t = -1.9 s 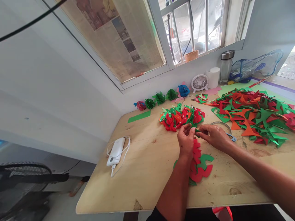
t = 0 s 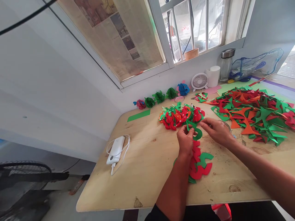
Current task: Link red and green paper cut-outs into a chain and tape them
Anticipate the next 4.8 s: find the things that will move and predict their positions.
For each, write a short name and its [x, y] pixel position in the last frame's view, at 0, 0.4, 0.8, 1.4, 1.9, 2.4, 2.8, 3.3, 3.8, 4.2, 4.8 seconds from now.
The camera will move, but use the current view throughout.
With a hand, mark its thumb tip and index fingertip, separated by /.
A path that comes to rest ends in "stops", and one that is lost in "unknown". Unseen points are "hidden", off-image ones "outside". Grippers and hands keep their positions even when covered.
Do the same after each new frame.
right hand: [201, 122]/[201, 126] [203, 188]/[192, 189] [213, 111]/[211, 113] [214, 124]/[212, 124] [213, 124]/[212, 125] [212, 124]/[212, 125] stops

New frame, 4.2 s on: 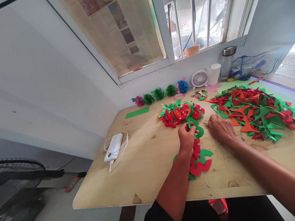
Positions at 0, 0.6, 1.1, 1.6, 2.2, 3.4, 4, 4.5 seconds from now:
green paper cut-out bundle: [197, 128] [197, 129] [197, 129] [198, 129] [200, 129] [202, 130] stops
left hand: [196, 126]/[194, 125] [196, 126]/[194, 125] [197, 127]/[196, 125] [199, 126]/[197, 125] [199, 127]/[197, 122] [200, 128]/[199, 123] stops
right hand: [210, 121]/[212, 123] [210, 121]/[212, 123] [211, 115]/[211, 117] [204, 117]/[206, 121] [201, 119]/[202, 123] [201, 120]/[200, 123] [202, 120]/[202, 122] [202, 120]/[203, 123]

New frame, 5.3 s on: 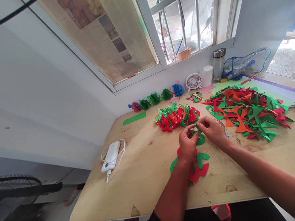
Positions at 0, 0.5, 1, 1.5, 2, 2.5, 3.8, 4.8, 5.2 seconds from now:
green paper cut-out bundle: [200, 136] [201, 136] [201, 136] [199, 133] [199, 135] [200, 137] [202, 130] [197, 128] [195, 129]
blue-handled snips: [227, 135] [227, 135] [227, 135] [227, 135] [227, 135] [227, 135] [227, 135] [227, 135] [207, 127]
left hand: [199, 132]/[196, 125] [201, 132]/[197, 124] [201, 133]/[198, 125] [199, 132]/[195, 125] [193, 127]/[196, 125] [198, 130]/[194, 125] [205, 135]/[198, 124] [200, 137]/[193, 123] [197, 135]/[192, 125]
right hand: [197, 123]/[198, 126] [197, 123]/[198, 126] [197, 123]/[199, 125] [198, 122]/[196, 125] [197, 123]/[198, 128] [196, 125]/[197, 129] [199, 121]/[201, 125] [205, 120]/[206, 122] [207, 128]/[208, 126]

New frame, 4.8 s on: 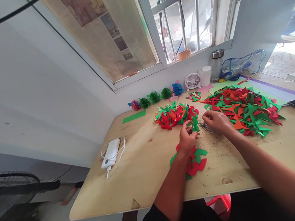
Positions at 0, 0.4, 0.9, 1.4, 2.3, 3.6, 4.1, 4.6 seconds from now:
green paper cut-out bundle: [195, 125] [194, 126] [198, 131] [199, 132] hidden [201, 131] stops
blue-handled snips: [206, 126] [205, 124] [206, 124] [208, 121] hidden [219, 109] stops
thin roll of white tape: [211, 128] [211, 128] [211, 128] [211, 128] [213, 126] [204, 117] stops
left hand: [198, 133]/[192, 121] [195, 131]/[191, 122] [196, 134]/[196, 126] [202, 136]/[200, 130] [214, 137]/[217, 136] [208, 126]/[209, 125] stops
right hand: [203, 117]/[204, 119] [205, 126]/[206, 123] [206, 125]/[207, 124] [206, 123]/[210, 125] unknown

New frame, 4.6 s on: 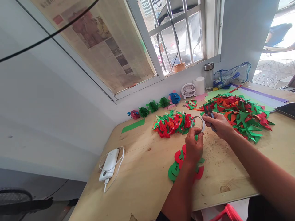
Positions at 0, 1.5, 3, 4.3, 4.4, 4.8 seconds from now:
blue-handled snips: [211, 118] [207, 118] [210, 117] [197, 123] stops
thin roll of white tape: [198, 125] [192, 126] [191, 131] stops
left hand: [202, 134]/[203, 133] [200, 134]/[202, 134] [194, 131]/[195, 125] [187, 128]/[188, 127] [188, 128]/[189, 128] [189, 129]/[191, 128]
right hand: [201, 116]/[204, 118] [198, 121]/[200, 122] [200, 119]/[202, 119] [196, 120]/[195, 130] stops

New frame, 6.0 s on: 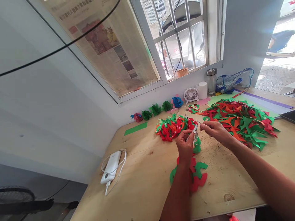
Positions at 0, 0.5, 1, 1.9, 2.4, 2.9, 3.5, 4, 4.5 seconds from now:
blue-handled snips: [201, 123] [199, 127] stops
right hand: [199, 125]/[202, 133] [197, 129]/[201, 135] [197, 129]/[202, 135] [196, 130]/[200, 135] [196, 131]/[203, 136] [196, 130]/[204, 135] [195, 131]/[201, 136] stops

